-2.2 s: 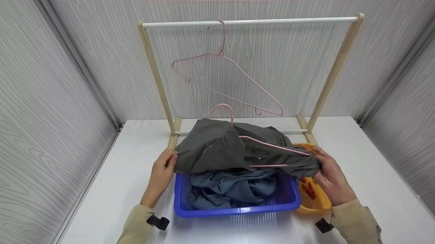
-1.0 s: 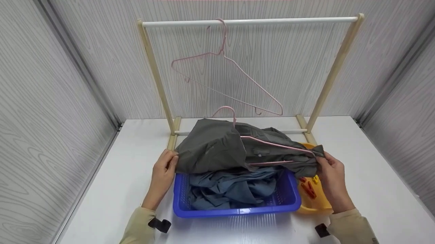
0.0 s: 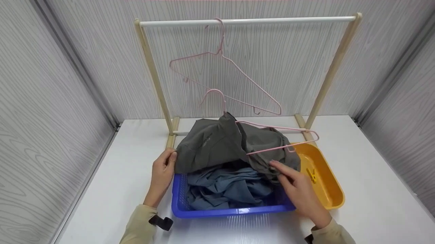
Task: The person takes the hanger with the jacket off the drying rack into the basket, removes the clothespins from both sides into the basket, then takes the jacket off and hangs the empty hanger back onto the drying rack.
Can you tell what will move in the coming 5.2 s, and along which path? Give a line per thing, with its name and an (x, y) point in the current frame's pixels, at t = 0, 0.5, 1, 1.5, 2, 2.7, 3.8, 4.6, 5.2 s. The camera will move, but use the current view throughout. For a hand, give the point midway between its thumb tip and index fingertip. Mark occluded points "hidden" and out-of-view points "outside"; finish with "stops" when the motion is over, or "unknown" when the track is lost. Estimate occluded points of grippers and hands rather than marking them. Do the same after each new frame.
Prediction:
gray jacket: (230, 145) (232, 147) (232, 148) (233, 150) stops
pink wire hanger: (241, 136) (249, 138) (253, 141) (261, 150) (261, 152) (261, 154) (265, 152) (263, 155) (263, 156)
left hand: (176, 151) (182, 149) (184, 151) (185, 153) (179, 148) (200, 153) (189, 148) (198, 156) (197, 157)
right hand: (271, 165) (248, 191) (269, 161) (284, 147) (290, 151) (291, 154) (294, 153) (293, 156) (292, 158)

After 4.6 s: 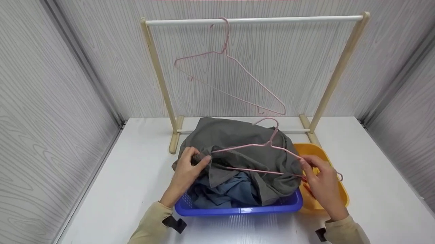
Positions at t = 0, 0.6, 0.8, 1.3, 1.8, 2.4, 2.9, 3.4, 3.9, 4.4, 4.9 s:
pink wire hanger: (266, 155) (266, 156) (267, 155) (272, 155) (276, 156) (280, 151) (281, 147) (278, 146) (279, 147) (281, 149) (278, 151)
left hand: (202, 155) (200, 156) (200, 154) (194, 150) (200, 156) (196, 161) (216, 176) (215, 178) (218, 177) (199, 150) (172, 113)
right hand: (297, 157) (296, 158) (297, 158) (303, 157) (307, 159) (314, 158) (313, 155) (309, 155) (310, 156) (312, 158) (308, 159)

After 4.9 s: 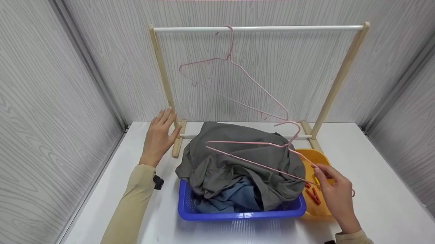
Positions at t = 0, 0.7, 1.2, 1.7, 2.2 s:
pink wire hanger: (281, 156) (282, 156) (282, 156) (288, 146) (292, 134)
left hand: (176, 117) (165, 96) (165, 88) stops
right hand: (311, 164) (311, 165) (311, 164) (316, 161) (319, 146)

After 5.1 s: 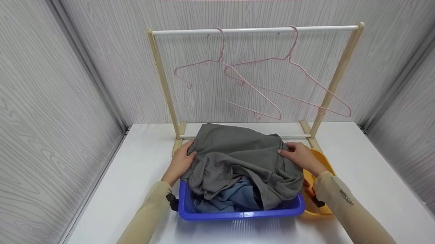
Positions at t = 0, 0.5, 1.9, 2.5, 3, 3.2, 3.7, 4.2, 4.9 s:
left hand: (192, 142) (193, 141) (190, 140) (214, 161) unknown
right hand: (277, 147) (277, 140) (248, 178) (249, 178) unknown

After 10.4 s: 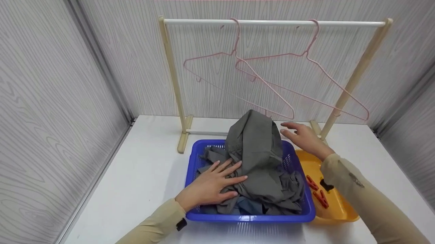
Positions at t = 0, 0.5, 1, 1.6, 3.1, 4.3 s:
gray jacket: (254, 163) (254, 162) (252, 166) (244, 178) (244, 176) (240, 173)
right hand: (277, 124) (260, 117) (252, 135) (243, 174) unknown

